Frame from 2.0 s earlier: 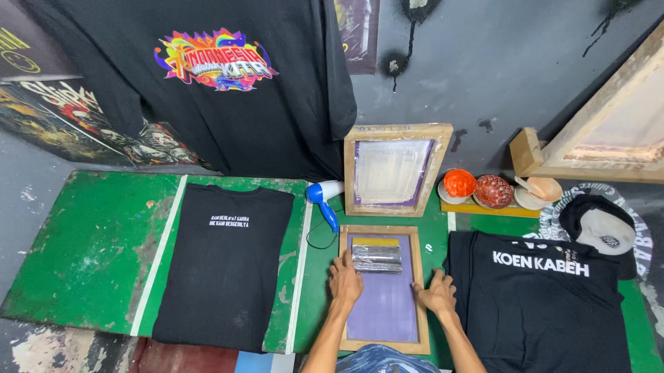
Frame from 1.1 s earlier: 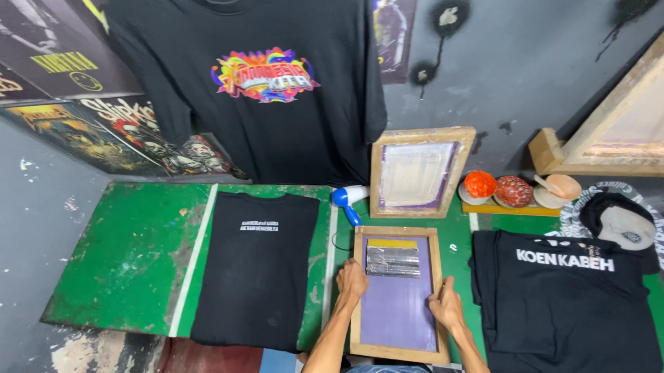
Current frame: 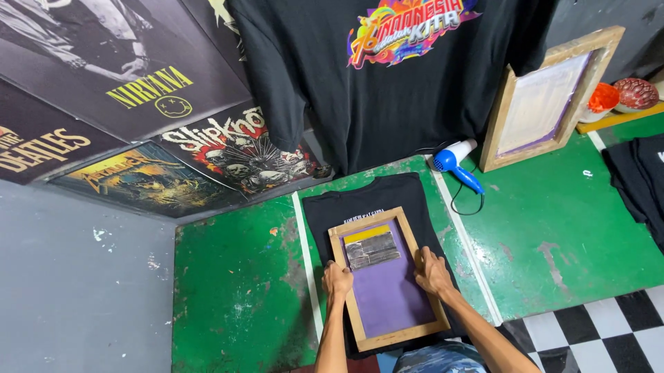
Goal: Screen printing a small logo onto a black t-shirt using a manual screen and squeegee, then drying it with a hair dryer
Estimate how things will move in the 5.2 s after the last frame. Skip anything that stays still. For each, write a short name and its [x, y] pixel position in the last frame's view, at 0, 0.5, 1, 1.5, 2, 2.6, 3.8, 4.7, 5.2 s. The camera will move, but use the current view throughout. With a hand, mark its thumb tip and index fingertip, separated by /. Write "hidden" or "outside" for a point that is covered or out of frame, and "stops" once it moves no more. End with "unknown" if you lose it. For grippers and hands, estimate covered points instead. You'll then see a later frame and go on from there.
wooden screen frame with purple mesh: [386, 279] [380, 262] [372, 243] stops
squeegee with yellow blade: [371, 247] [367, 232] [366, 222] [366, 222] [388, 284] [360, 213] [356, 207] [366, 229] [376, 255]
left hand: [346, 269]/[335, 267] [343, 253]/[331, 249] [360, 240]/[364, 214] [365, 235]/[360, 213] [385, 290]/[387, 289] [357, 221]/[358, 206] [353, 216]/[355, 203] [361, 236]/[364, 233] [372, 264]/[369, 248]
right hand: [415, 274]/[422, 258] [408, 257]/[415, 245] [406, 243]/[414, 233] [402, 236]/[410, 226] stops

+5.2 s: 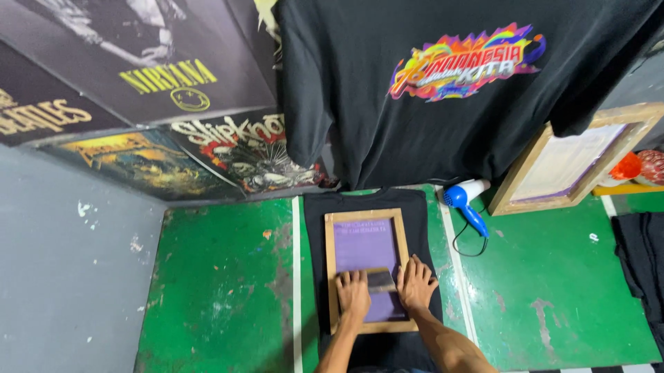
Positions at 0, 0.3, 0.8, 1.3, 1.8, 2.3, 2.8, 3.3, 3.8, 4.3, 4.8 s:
squeegee with yellow blade: [368, 281] [372, 310] [358, 225] [368, 300] [370, 285] [362, 238] stops
left hand: [362, 289]/[363, 271] [368, 318]/[369, 306] [351, 231]/[355, 228] [362, 303]/[363, 289] [361, 290]/[361, 286] [355, 265]/[360, 231] [365, 320]/[354, 304] [361, 335]/[358, 324] [360, 332]/[356, 320] stops
right hand: [400, 269]/[410, 258] [399, 268]/[410, 257] [398, 270]/[408, 259] [398, 269]/[409, 258] [398, 269]/[409, 258] [397, 269]/[408, 258] [396, 292]/[408, 268] [405, 331]/[403, 315] stops

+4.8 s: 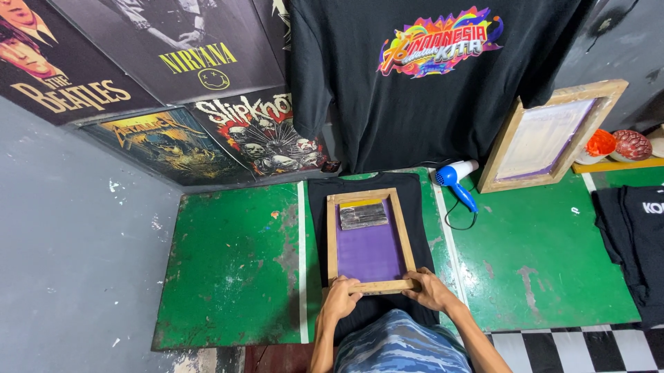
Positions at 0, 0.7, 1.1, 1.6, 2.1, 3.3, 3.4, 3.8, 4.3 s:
squeegee with yellow blade: [363, 214] [363, 214] [363, 214] [364, 214] [370, 285] [373, 282] [373, 277] [363, 214] [369, 278]
left hand: [361, 294]/[359, 282] [363, 302]/[363, 292] [362, 248]/[358, 228] [361, 236]/[365, 205] [368, 283]/[373, 276] [370, 290]/[373, 281] [373, 286]/[374, 282] [360, 221]/[362, 219] [368, 287]/[370, 268]
right hand: [404, 293]/[403, 279] [403, 301]/[400, 284] [401, 250]/[403, 236] stops

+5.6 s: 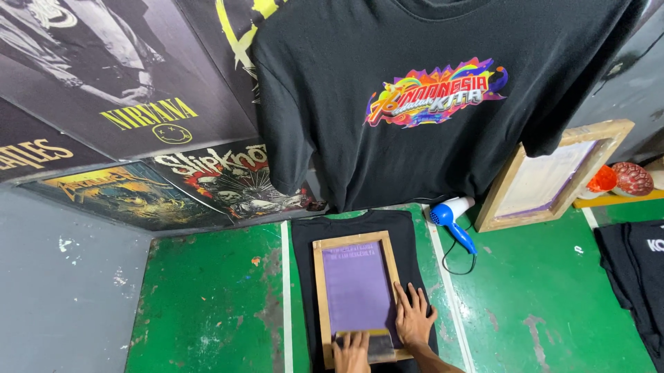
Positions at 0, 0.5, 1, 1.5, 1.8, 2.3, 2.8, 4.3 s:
squeegee with yellow blade: [364, 343] [358, 295] [352, 278] [366, 345] [354, 279] [351, 262] stops
left hand: [363, 361]/[366, 329] [352, 301]/[352, 302] [349, 292]/[354, 272] [360, 353]/[367, 343] [349, 287]/[357, 276] [346, 285]/[351, 253] [351, 341]/[349, 309] [351, 364]/[350, 352]
right hand: [400, 304]/[397, 282] [399, 302]/[396, 281] [400, 303]/[397, 282] [401, 303]/[397, 282] [401, 302]/[397, 282] [399, 301]/[397, 281] [401, 298]/[404, 285] [406, 360]/[403, 348]

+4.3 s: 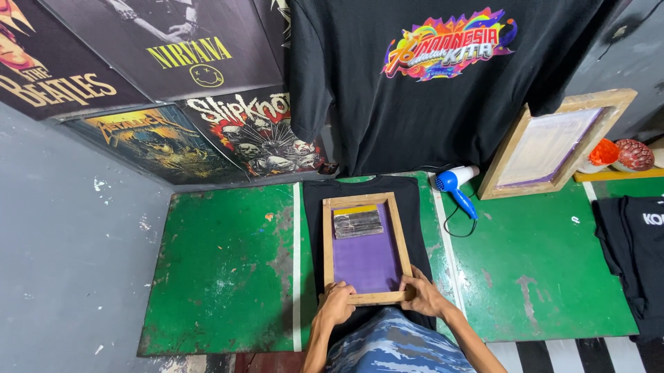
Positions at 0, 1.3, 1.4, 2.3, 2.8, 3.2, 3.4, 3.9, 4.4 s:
squeegee with yellow blade: [358, 222] [358, 222] [358, 222] [368, 211] [376, 282] [378, 262] [370, 215] [373, 270] [374, 254]
left hand: [354, 308]/[353, 298] [362, 309]/[359, 298] [360, 287]/[357, 276] [366, 225]/[366, 210] [371, 291]/[374, 280] [370, 271]/[370, 273] [363, 224]/[365, 225] [368, 282]/[371, 263] [363, 264]/[369, 265]
right hand: [405, 305]/[403, 295] [394, 307]/[396, 286] [394, 282]/[402, 262] [408, 266]/[405, 255] stops

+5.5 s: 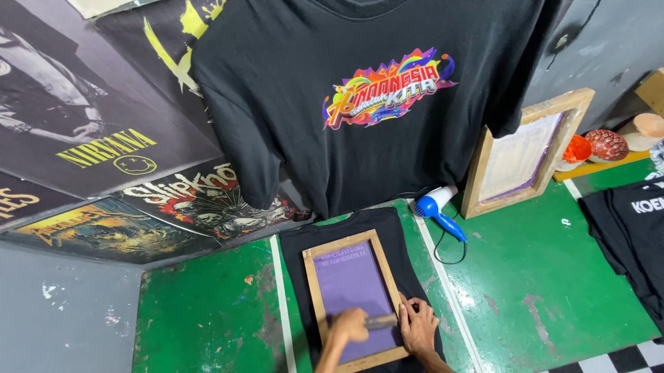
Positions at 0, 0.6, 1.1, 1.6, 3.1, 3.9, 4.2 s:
squeegee with yellow blade: [367, 323] [355, 286] [373, 347] [350, 259] [345, 273] stops
left hand: [359, 332]/[363, 333] [357, 300]/[354, 276] [374, 355]/[376, 354] [348, 267]/[349, 261] [335, 304]/[339, 271] [371, 369]/[354, 353] [365, 366]/[356, 344]
right hand: [403, 306]/[398, 293] [402, 306]/[397, 294] [403, 306]/[398, 294] [403, 306]/[397, 294] [403, 305]/[398, 293] [387, 362]/[389, 330] [401, 360]/[398, 339]

